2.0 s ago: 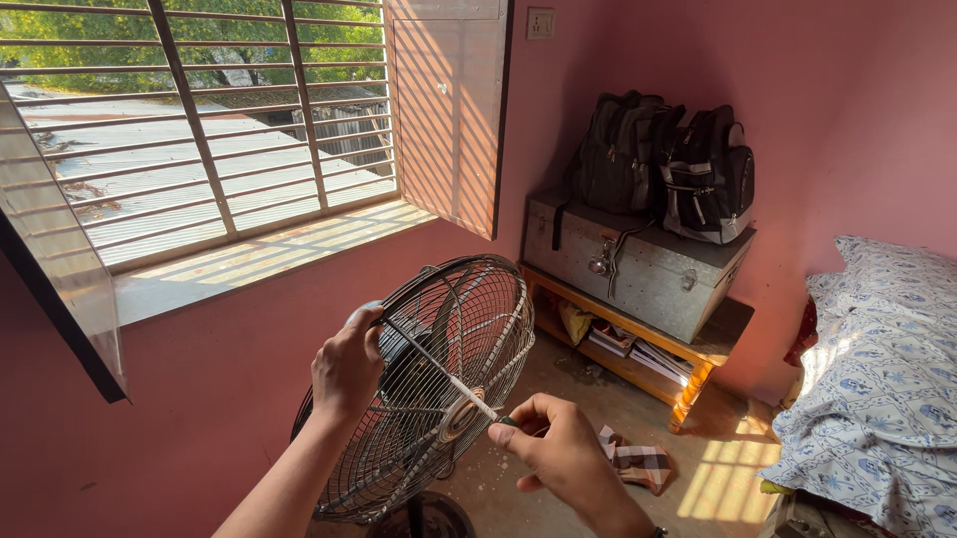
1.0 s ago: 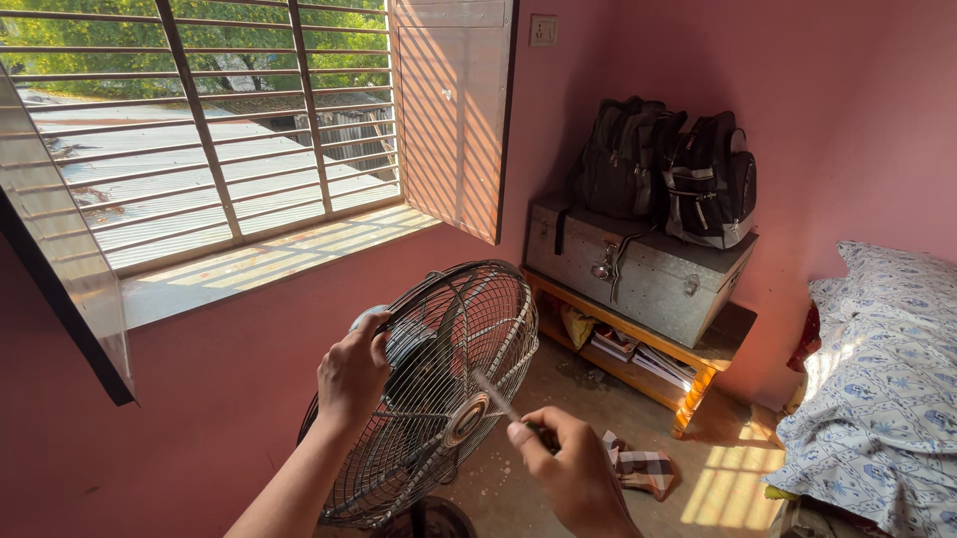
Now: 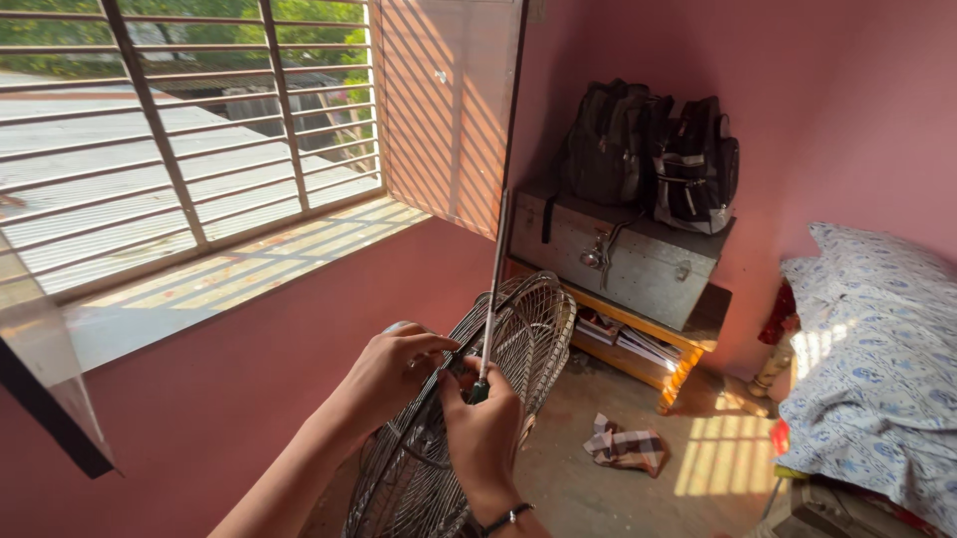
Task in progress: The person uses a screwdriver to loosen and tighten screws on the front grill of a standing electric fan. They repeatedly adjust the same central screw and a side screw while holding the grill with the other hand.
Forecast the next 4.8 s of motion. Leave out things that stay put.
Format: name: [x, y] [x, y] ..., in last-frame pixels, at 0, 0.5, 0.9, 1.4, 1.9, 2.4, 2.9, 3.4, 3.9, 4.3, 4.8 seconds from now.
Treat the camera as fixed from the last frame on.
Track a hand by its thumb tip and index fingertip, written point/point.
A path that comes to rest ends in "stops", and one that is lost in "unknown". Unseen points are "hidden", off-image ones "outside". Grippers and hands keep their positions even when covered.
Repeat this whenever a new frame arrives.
long screwdriver with green handle: [492, 309] [511, 321] [532, 324] [532, 324] [531, 331] [532, 335] [528, 333] [527, 332] [523, 331] stops
left hand: [438, 360]/[455, 344] [452, 372]/[465, 356] [461, 367]/[474, 352] [466, 369]/[475, 361] [467, 379]/[474, 366] [459, 376]/[471, 355] [460, 378]/[470, 365] [461, 374]/[470, 362] [458, 373]/[465, 364] [458, 372]/[465, 362] [460, 367]/[463, 347]
right hand: [442, 375]/[463, 361] [436, 387]/[472, 371] [453, 392]/[484, 377] [449, 387]/[481, 378] [445, 386]/[478, 381] [444, 390]/[478, 389] [444, 390]/[477, 386] [444, 392]/[477, 387] [439, 389]/[470, 386] stops

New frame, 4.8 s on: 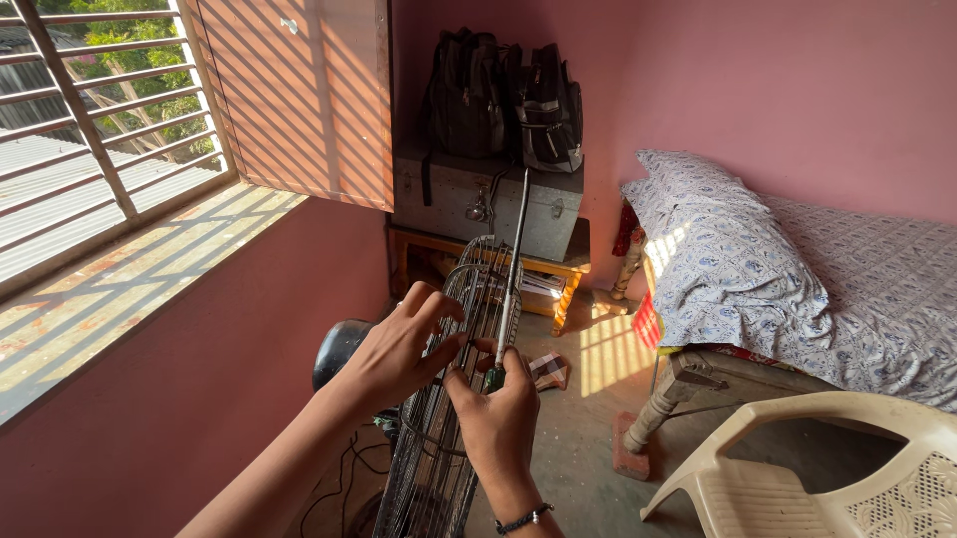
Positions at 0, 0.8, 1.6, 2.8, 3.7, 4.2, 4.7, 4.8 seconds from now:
long screwdriver with green handle: [510, 287] [512, 286] [497, 251] [473, 275] [480, 271] [481, 271] [467, 272] [468, 272]
left hand: [462, 339]/[454, 319] [456, 344]/[460, 332] [471, 319]/[467, 324] [453, 353]/[458, 347] [454, 361]/[444, 367] [460, 356]/[447, 333] stops
right hand: [444, 364]/[473, 351] [450, 367]/[475, 351] [475, 335]/[472, 319] [468, 348]/[472, 332] stops

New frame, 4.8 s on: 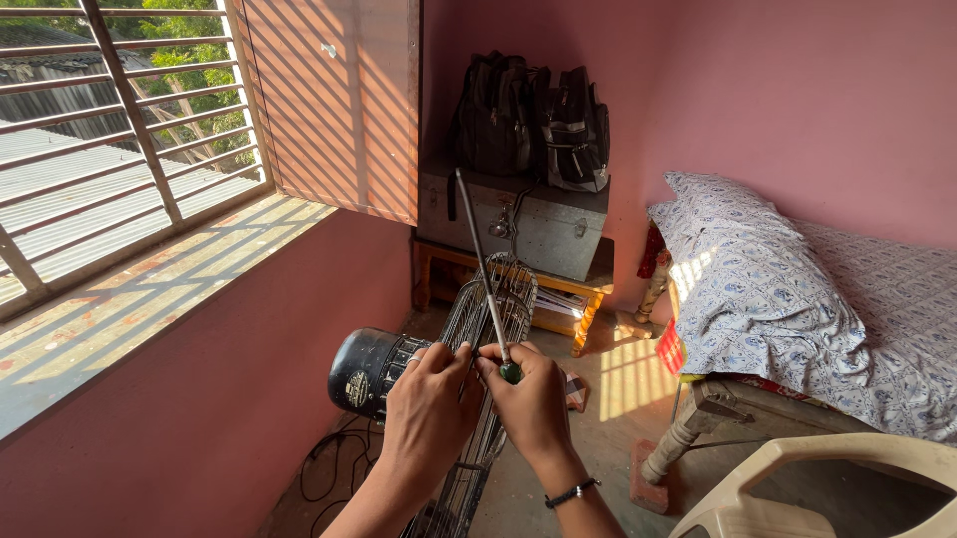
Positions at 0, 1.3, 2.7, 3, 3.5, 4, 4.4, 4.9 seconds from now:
long screwdriver with green handle: [487, 287] [557, 209] [528, 225] [521, 231] [502, 222] [493, 192] [501, 208] [506, 209]
left hand: [477, 373]/[465, 347] [531, 301]/[525, 243] [483, 311]/[487, 243] [477, 325]/[474, 257] [467, 321]/[468, 248] [476, 300]/[464, 223] [482, 305]/[453, 226] [507, 308]/[481, 231]
right hand: [481, 359]/[484, 351] [548, 285]/[550, 292] [540, 270]/[544, 278] [537, 281]/[538, 282] [515, 270]/[520, 275] [519, 248]/[521, 248] [541, 269]/[542, 258] [555, 270]/[559, 255]

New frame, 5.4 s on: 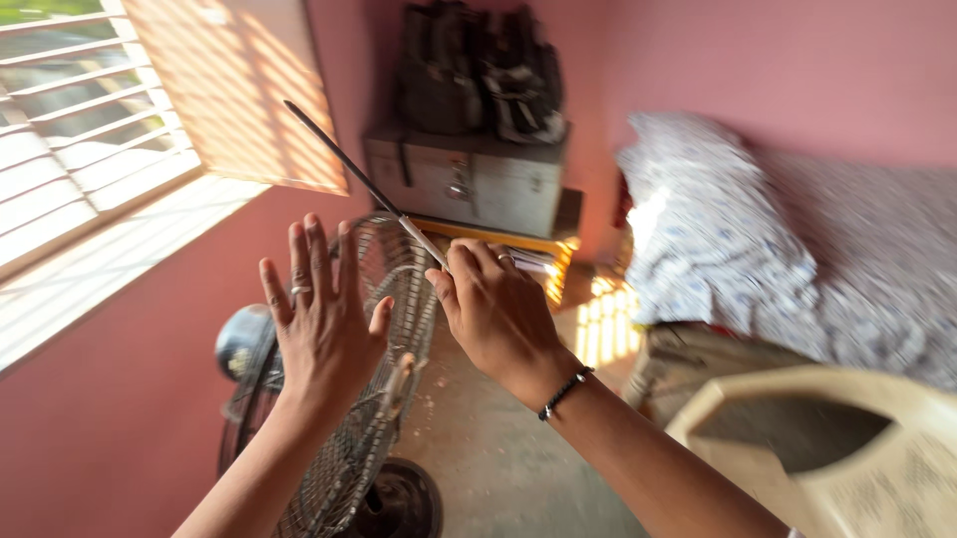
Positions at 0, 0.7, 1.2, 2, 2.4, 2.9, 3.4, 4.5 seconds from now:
long screwdriver with green handle: [389, 206] [412, 299] [403, 321] [418, 353] [410, 357] [417, 360] [415, 358] [432, 367]
left hand: [389, 303]/[341, 227] [344, 318]/[336, 308] [329, 317]/[334, 305] [321, 314]/[326, 298] stops
right hand: [430, 273]/[452, 263] [446, 342]/[464, 337] [452, 368]/[458, 350] [477, 396]/[465, 359] [460, 408]/[455, 373] [463, 409]/[458, 374] [463, 408]/[454, 368] [480, 386]/[478, 402]

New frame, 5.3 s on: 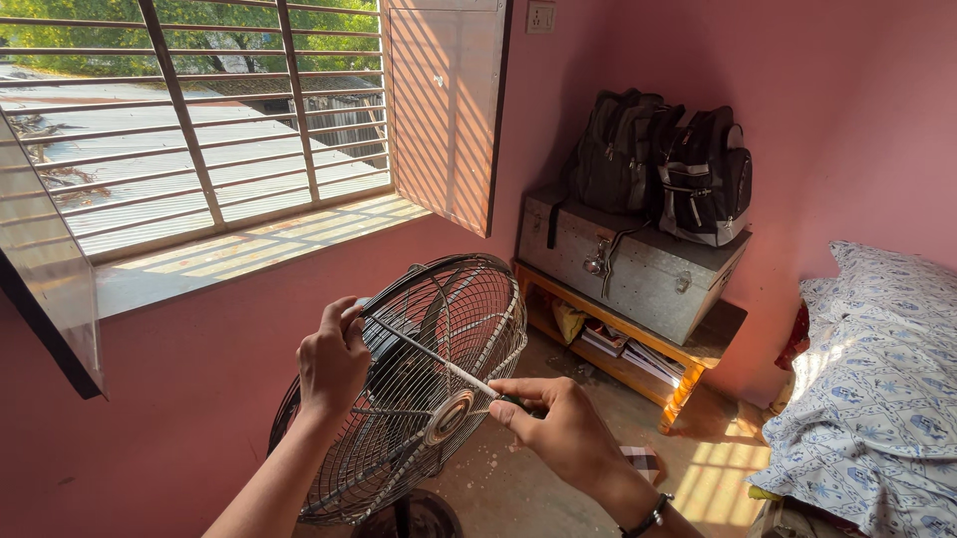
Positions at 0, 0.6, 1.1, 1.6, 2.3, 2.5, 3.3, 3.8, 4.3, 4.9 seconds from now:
long screwdriver with green handle: [453, 369] [450, 383] [463, 380] [460, 379] [451, 383] stops
right hand: [486, 403]/[482, 380] [493, 430]/[491, 423] [506, 397]/[498, 415] [507, 401]/[496, 414] [496, 412]/[479, 415] [483, 429]/[485, 405] [501, 416]/[494, 426] [500, 419]/[510, 398] [497, 430]/[504, 410] [495, 435]/[501, 405]

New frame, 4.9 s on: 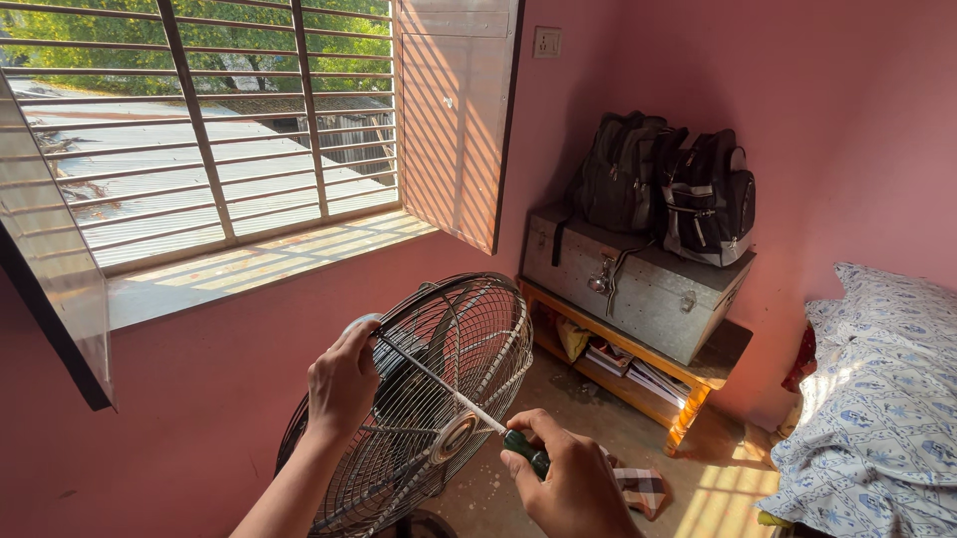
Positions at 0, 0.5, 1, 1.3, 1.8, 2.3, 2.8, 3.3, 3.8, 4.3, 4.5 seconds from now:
left hand: [368, 338]/[375, 323] [369, 338]/[370, 325] [372, 340]/[371, 322] [371, 338]/[372, 323] [412, 377]/[367, 323] [412, 375]/[368, 327] [389, 345]/[370, 319] [379, 346]/[370, 324] stops
right hand: [506, 455]/[511, 424] [509, 445]/[507, 442] [518, 435]/[505, 441] stops

